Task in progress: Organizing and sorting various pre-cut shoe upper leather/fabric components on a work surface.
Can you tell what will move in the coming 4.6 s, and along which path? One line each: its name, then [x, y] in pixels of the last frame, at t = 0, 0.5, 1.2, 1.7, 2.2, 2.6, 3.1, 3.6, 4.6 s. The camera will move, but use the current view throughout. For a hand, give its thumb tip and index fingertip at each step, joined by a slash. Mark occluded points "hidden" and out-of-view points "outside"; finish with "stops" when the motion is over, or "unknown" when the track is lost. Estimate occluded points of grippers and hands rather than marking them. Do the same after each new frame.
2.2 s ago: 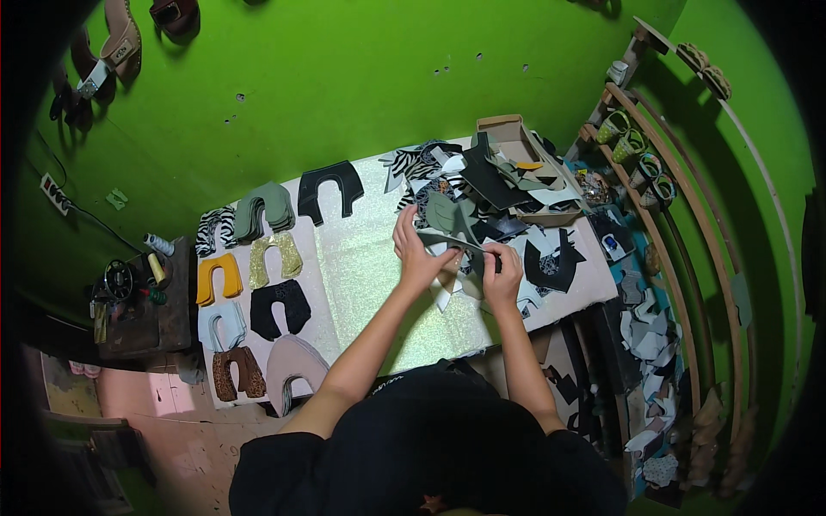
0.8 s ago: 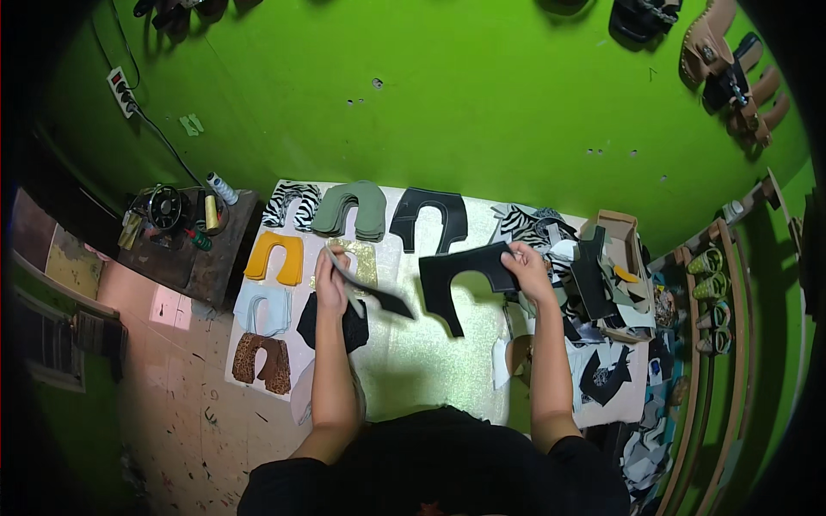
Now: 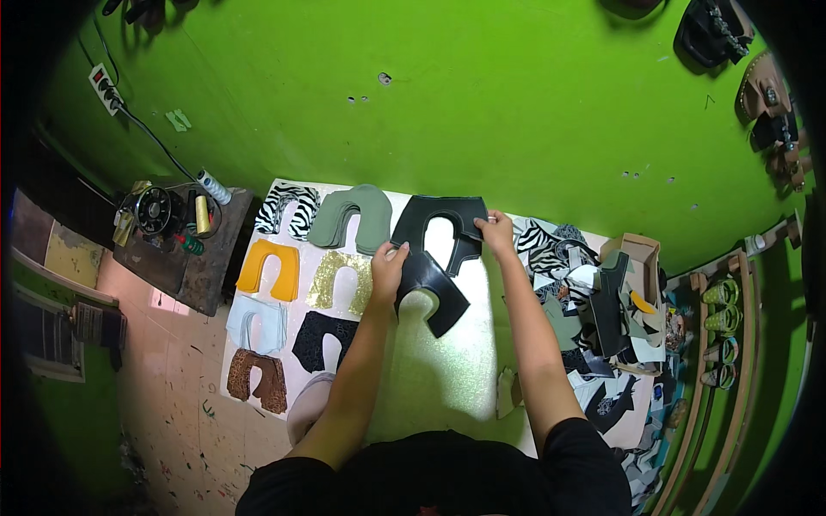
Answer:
black U-shaped leather upper: [434, 284] [436, 297] [440, 262] [437, 217] [443, 208] stops
left hand: [405, 245]/[395, 242] [415, 257]/[406, 243] [373, 245]/[390, 252] [406, 257]/[394, 245] [413, 261]/[395, 246] [434, 283]/[435, 266] [441, 306]/[440, 287] [470, 372]/[476, 362] [537, 377]/[533, 356]
right hand: [474, 220]/[479, 215] [470, 221]/[480, 215] [474, 274]/[463, 270] [470, 225]/[474, 217] [473, 216]/[483, 207] [469, 224]/[484, 211] [470, 282]/[482, 264] [518, 368]/[528, 355] [611, 327]/[615, 322]

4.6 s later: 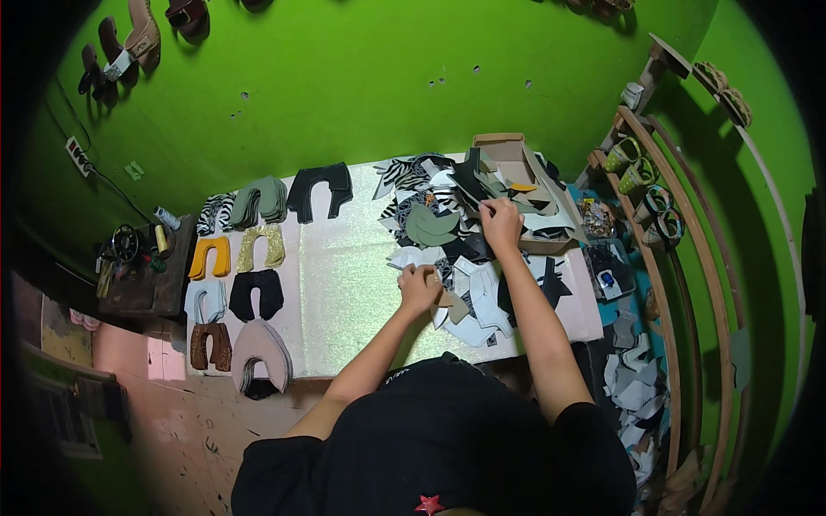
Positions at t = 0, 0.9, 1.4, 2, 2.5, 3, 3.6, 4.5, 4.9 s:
black U-shaped leather upper: [478, 196] [430, 196] [346, 203] [318, 210] [317, 246] [284, 235] [314, 236] [315, 223] [322, 193]
black U-shaped leather upper: hidden [468, 186] [469, 190] [393, 204] [346, 219] [336, 194] [319, 171] stops
left hand: [440, 284]/[430, 267] [424, 219]/[427, 207] [356, 222]/[353, 217] [360, 243]/[330, 207] [325, 254]/[307, 224] [282, 230]/[289, 228] [307, 235]/[311, 230] [306, 225]/[309, 227] [300, 215]/[301, 210]
right hand: [482, 209]/[485, 204] [463, 208]/[461, 201] [486, 205]/[486, 205] [423, 199]/[422, 185] [364, 210]/[365, 197] [376, 196]/[374, 191] [344, 172]/[346, 168] [331, 184]/[329, 190] [347, 189]/[347, 187]

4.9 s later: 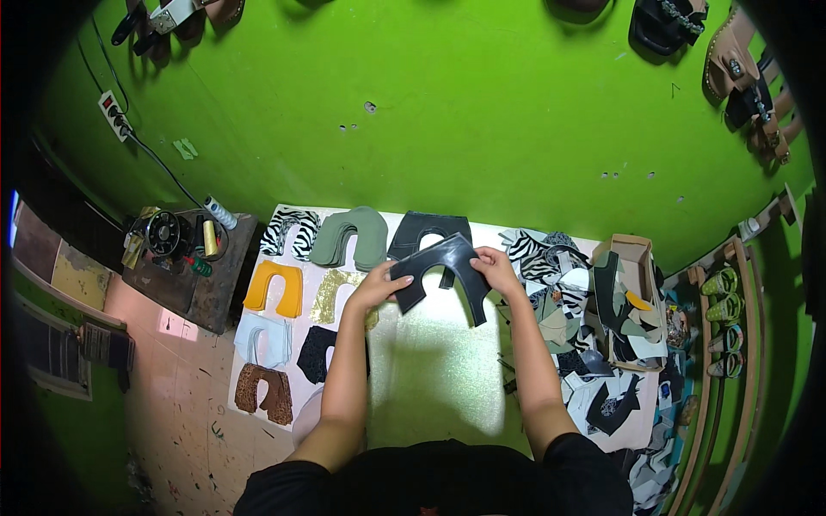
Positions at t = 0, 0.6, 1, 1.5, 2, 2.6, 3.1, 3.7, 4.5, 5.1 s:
black U-shaped leather upper: [439, 255] [436, 224] [434, 226] [428, 220] stops
black U-shaped leather upper: [610, 415] [610, 415] [610, 415] [610, 415] [610, 415] [608, 405] [629, 414] [589, 376] [495, 371] [498, 357]
black U-shaped leather upper: [605, 284] [605, 284] [605, 284] [605, 284] [605, 284] [605, 284] [605, 284] [605, 284] [635, 278] [543, 330]
left hand: [411, 280]/[407, 268] [418, 242]/[405, 224] [430, 257]/[413, 236] [479, 349]/[472, 333] [547, 400]/[548, 387] [570, 429]/[573, 416] [603, 429]/[612, 407] [588, 390]/[582, 362] [496, 376]/[475, 338] [522, 381]/[512, 356]
right hand: [470, 259]/[468, 255] [464, 234]/[471, 230] [463, 253]/[477, 241] [498, 349]/[502, 338] [579, 397]/[581, 392] [599, 413]/[624, 415] [641, 413]/[641, 409] [636, 353]/[626, 348] [623, 302]/[639, 276] [545, 333]/[564, 311]

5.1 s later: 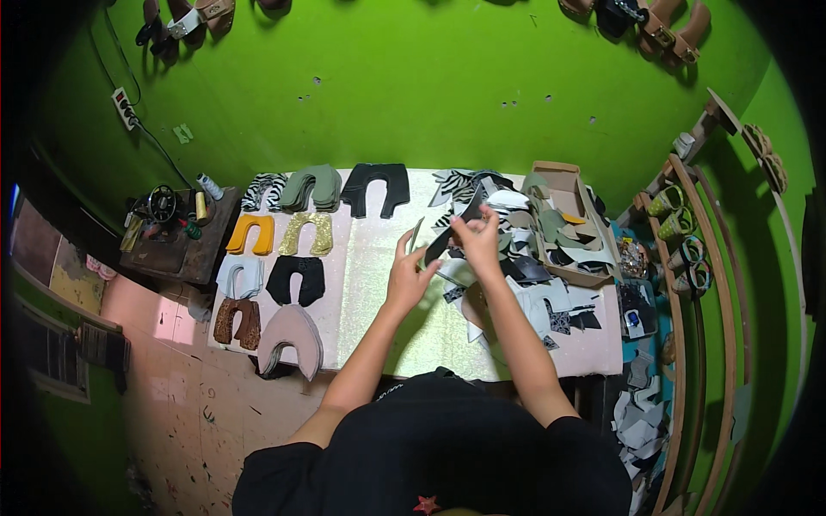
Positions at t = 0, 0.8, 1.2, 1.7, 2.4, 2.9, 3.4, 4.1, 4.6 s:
black U-shaped leather upper: [414, 240] [335, 223] [352, 217] [370, 225] [366, 216] [346, 205] [377, 165] stops
black U-shaped leather upper: [458, 223] [387, 182] [393, 164] [377, 174] [376, 172] [370, 166] hidden hidden hidden
left hand: [443, 267]/[433, 248] [346, 216]/[346, 214] [345, 231]/[341, 207] [364, 232]/[366, 240] [360, 225]/[363, 221] [346, 212]/[323, 204] [362, 215]/[363, 216] [361, 214]/[346, 206] [423, 261]/[421, 253]
right hand: [454, 218]/[477, 208] [429, 204]/[434, 202] [416, 178]/[419, 170] [408, 191]/[413, 187] [409, 187]/[420, 183] [364, 244]/[367, 213] [402, 174]/[407, 168] [409, 199]/[416, 189] [469, 242]/[473, 217]

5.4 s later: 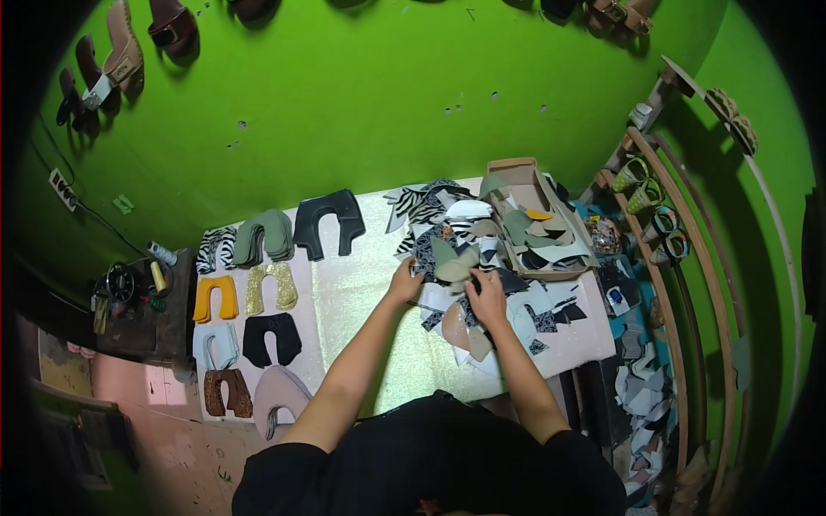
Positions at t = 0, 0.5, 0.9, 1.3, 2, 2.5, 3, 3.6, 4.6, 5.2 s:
gray-black patterned fabric upper: hidden [448, 186] [444, 191] [450, 186] [478, 170] [435, 261] [412, 266] stops
gray-black patterned fabric upper: hidden hidden hidden hidden hidden [498, 323] [512, 318] [515, 341] [353, 292] [352, 280]
left hand: [422, 272]/[415, 257] [446, 276]/[446, 260] [436, 290]/[440, 267] [428, 293]/[425, 276] [436, 242]/[421, 219] [412, 269]/[409, 269] [418, 307]/[391, 287] [475, 326]/[476, 310] [318, 300]/[315, 291] [328, 296]/[326, 279]
right hand: [469, 284]/[475, 271] [467, 214]/[469, 201] [461, 193]/[455, 182] [464, 177]/[464, 171] [495, 174]/[497, 163] [503, 290]/[508, 280] [525, 325]/[545, 306] [532, 337]/[502, 333] [369, 294]/[376, 284] [389, 270]/[374, 259]

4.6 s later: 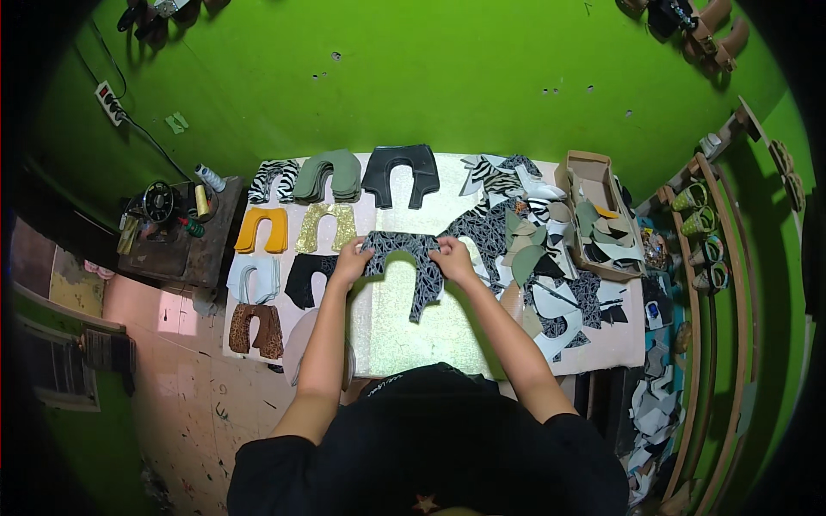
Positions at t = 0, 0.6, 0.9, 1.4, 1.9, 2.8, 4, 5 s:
gray-black patterned fabric upper: [480, 230] [480, 230] [458, 229] [458, 231] [469, 209] [410, 244] [405, 230] [405, 226]
gray-black patterned fabric upper: [412, 248] [410, 236] [412, 235] [412, 233] [416, 232] [405, 226] hidden hidden
left hand: [374, 250]/[371, 240] [381, 248]/[383, 230] [386, 243]/[387, 227] [382, 242]/[383, 227] [389, 226]/[381, 215] [376, 250]/[373, 243] [373, 247]/[374, 238] [390, 255]/[394, 237]
right hand: [429, 253]/[437, 244] [454, 232]/[440, 218] [478, 235]/[465, 215] [470, 230]/[467, 220] [479, 198]/[477, 191] [439, 261]/[439, 249] [430, 254]/[437, 239] [420, 259]/[429, 237]

